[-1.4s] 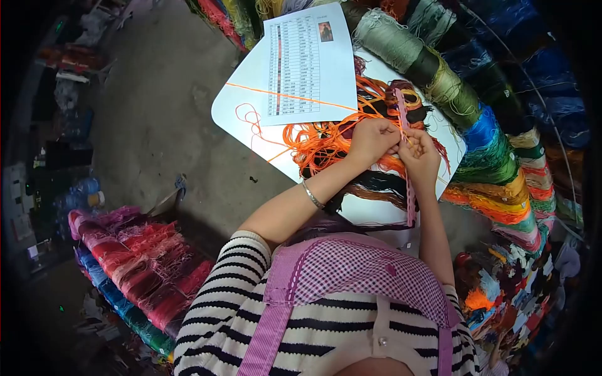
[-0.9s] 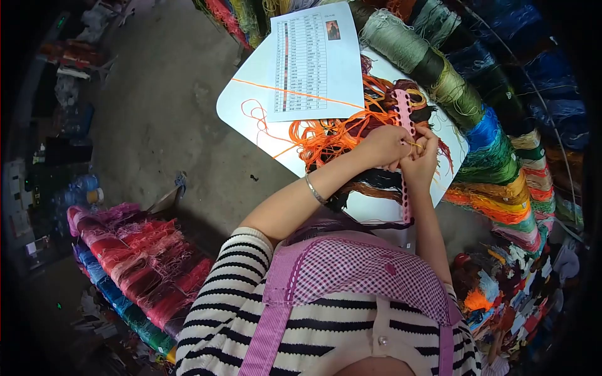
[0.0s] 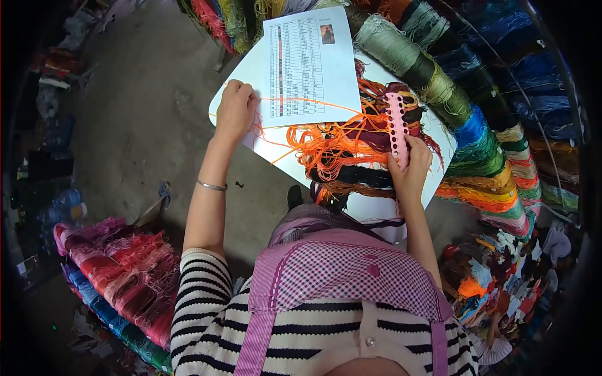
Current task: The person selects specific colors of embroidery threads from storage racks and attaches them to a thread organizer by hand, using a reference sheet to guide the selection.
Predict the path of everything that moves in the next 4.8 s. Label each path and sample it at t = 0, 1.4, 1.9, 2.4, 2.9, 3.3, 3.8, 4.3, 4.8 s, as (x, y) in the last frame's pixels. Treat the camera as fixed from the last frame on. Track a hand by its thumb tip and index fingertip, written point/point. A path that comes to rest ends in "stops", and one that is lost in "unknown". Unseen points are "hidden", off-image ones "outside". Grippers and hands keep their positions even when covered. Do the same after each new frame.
pink thread organizer with threads: (398, 136) (532, 195) (406, 147) stops
printed reference sheet: (308, 69) (350, 82) (357, 105) (337, 110) stops
dark red thread skein: hidden hidden hidden (515, 13) (519, 18) (528, 29) (522, 18) (510, 11) (515, 14)
length of orange thread: (310, 132) (492, 207) (428, 184) stops
left hand: (256, 100)/(252, 95) (309, 141)/(319, 123) (412, 67)/(426, 59) (513, 14)/outside (500, 11)/(496, 11) (495, 31)/(492, 31) (509, 7)/(503, 3) (499, 1)/(496, 1) (503, 4)/(499, 5)
right hand: (394, 156)/(409, 137) (541, 192)/(555, 185) (399, 146)/(421, 138) (429, 175)/(437, 170) (463, 148)/(467, 144) (528, 74)/(518, 59) (507, 28)/(499, 23) (512, 11)/(513, 10) (520, 29)/(519, 26)

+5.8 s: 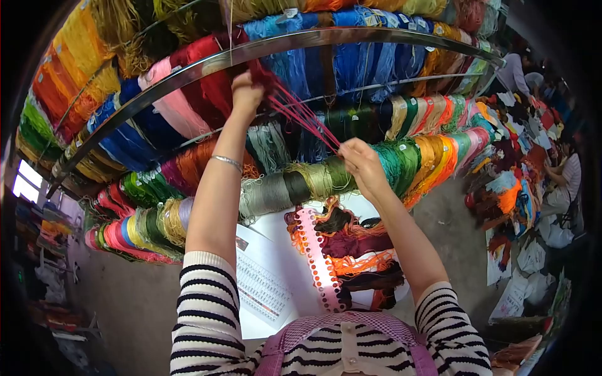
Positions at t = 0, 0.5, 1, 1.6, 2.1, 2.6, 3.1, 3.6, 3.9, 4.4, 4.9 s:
dark red thread skein: (273, 92) (288, 100) (277, 111) (228, 244) (231, 293) (265, 278) (275, 277) (270, 283) (273, 287) (273, 296) (276, 296)
left hand: (263, 82)/(267, 76) (269, 101)/(270, 90) (257, 79)/(266, 85) (223, 260)/(233, 257) (232, 325)/(242, 324) (259, 235)/(293, 240) (275, 248)/(289, 230) (272, 246)/(284, 243) (274, 248)/(287, 246) (283, 262)/(294, 255) (287, 263)/(293, 254)
right hand: (344, 149)/(343, 154) (368, 165)/(366, 170) (352, 197)/(347, 201) (353, 256)/(349, 252) (256, 255)/(246, 266) (283, 308)/(281, 296) (286, 244)/(283, 251) (296, 259)/(293, 253) (294, 264)/(290, 256) (299, 270)/(294, 264) (305, 265)/(301, 261)

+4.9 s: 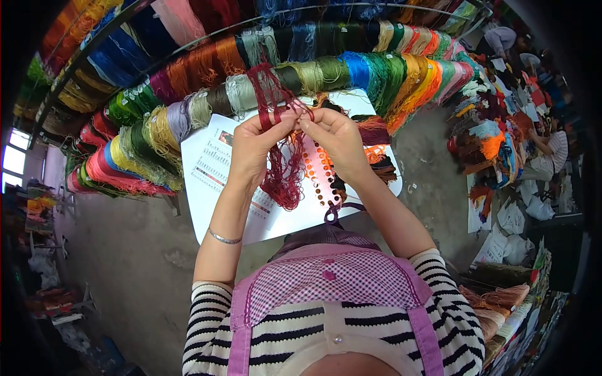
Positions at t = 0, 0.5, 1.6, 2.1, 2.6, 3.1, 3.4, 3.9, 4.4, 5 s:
dark red thread skein: (279, 139) (280, 141) (154, 140) (330, 77) (302, 64) (270, 7) (275, 5) (272, 8) (268, 11) (253, 7)
length of dark red thread: hidden hidden hidden (424, 149) (390, 128) (310, 69) (317, 57) (347, 8) (303, 8) (303, 3)
left hand: (287, 119)/(292, 113) (289, 118)/(296, 115) (104, 100)/(107, 113) (344, 90)/(359, 36) (217, 15)/(221, 8) outside outside outside outside outside
right hand: (305, 124)/(300, 122) (308, 123)/(302, 124) (526, 193)/(528, 195) (333, 126)/(324, 91) (371, 127)/(367, 133) (293, 72)/(288, 76) (301, 59)/(296, 61) outside outside outside

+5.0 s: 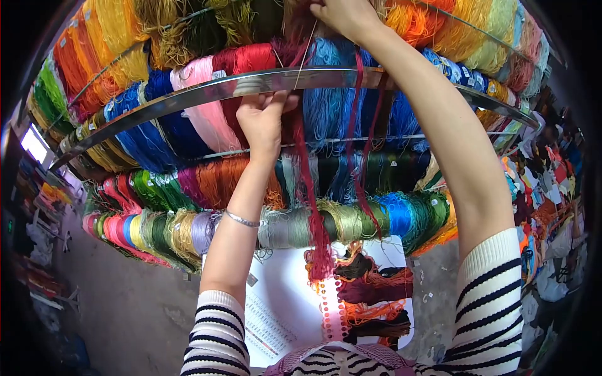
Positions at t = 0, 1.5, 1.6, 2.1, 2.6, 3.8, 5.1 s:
dark red thread skein: (301, 146) (299, 145) (290, 116) (293, 84) (294, 63) (291, 64) (306, 66)
length of dark red thread: (360, 150) (410, 256) (410, 256) (412, 254) (409, 255) stops
left hand: (285, 91)/(281, 83) (301, 194)/(299, 192) (285, 150)/(286, 141) (317, 147)/(303, 150) (309, 27)/(296, 26) (305, 67)/(293, 63) (324, 93)/(325, 66)
right hand: (315, 4)/(320, 0) (460, 286)/(451, 293) (457, 287)/(449, 294) (463, 288)/(454, 295) (453, 293)/(444, 300) (444, 303)/(436, 308) (441, 310)/(438, 316)

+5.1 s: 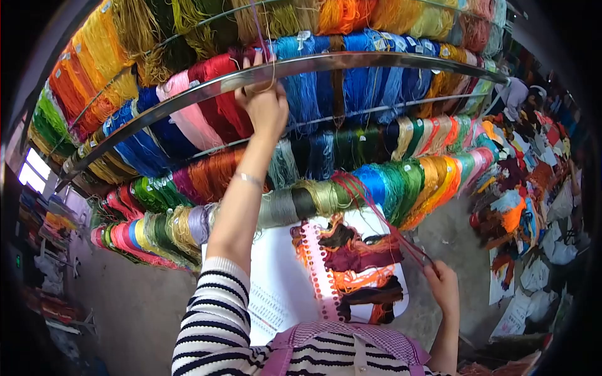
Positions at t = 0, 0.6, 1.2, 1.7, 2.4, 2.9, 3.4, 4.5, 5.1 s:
pink thread organizer with threads: (318, 271) (318, 271) (318, 271) (318, 271) (318, 271) (318, 271) (331, 282) (330, 294) (330, 297)
length of dark red thread: (381, 218) (367, 261) (401, 262) (398, 285) (372, 314) (421, 287) (335, 268) (320, 279) (318, 278)
left hand: (277, 85)/(273, 62) (269, 243)/(276, 235) (242, 247)/(245, 251) (143, 255)/(142, 256) (216, 222)/(218, 219) (313, 264)/(310, 271) (319, 280)/(321, 274) (311, 290)/(323, 278) (306, 282)/(317, 280)
right hand: (427, 269)/(426, 276) (447, 270)/(440, 276) (521, 232)/(519, 235) (526, 258)/(531, 260) (415, 307)/(412, 304) (519, 252)/(519, 246) (331, 276)/(332, 273) (324, 287)/(326, 278) (325, 291)/(323, 288)

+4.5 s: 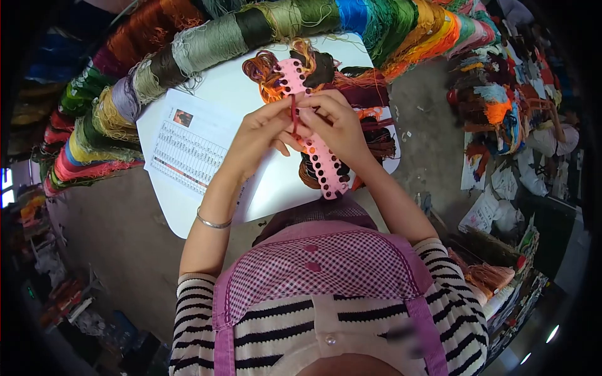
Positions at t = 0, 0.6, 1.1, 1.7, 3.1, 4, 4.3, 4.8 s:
pink thread organizer with threads: (311, 132) (312, 135) (312, 135) (312, 134) (322, 118) (310, 117) stops
length of dark red thread: (294, 113) (293, 109) (293, 109) (291, 108) (221, 111) stops
left hand: (288, 122)/(301, 105) (279, 111)/(294, 109) (284, 117)/(290, 111) (272, 114)/(288, 108) outside unknown
right hand: (304, 117)/(305, 105) (307, 122)/(303, 119) (305, 123)/(302, 120) (304, 122)/(300, 116) (309, 116)/(316, 93) (300, 125)/(295, 112) (299, 126)/(296, 118) (288, 112)/(289, 102)

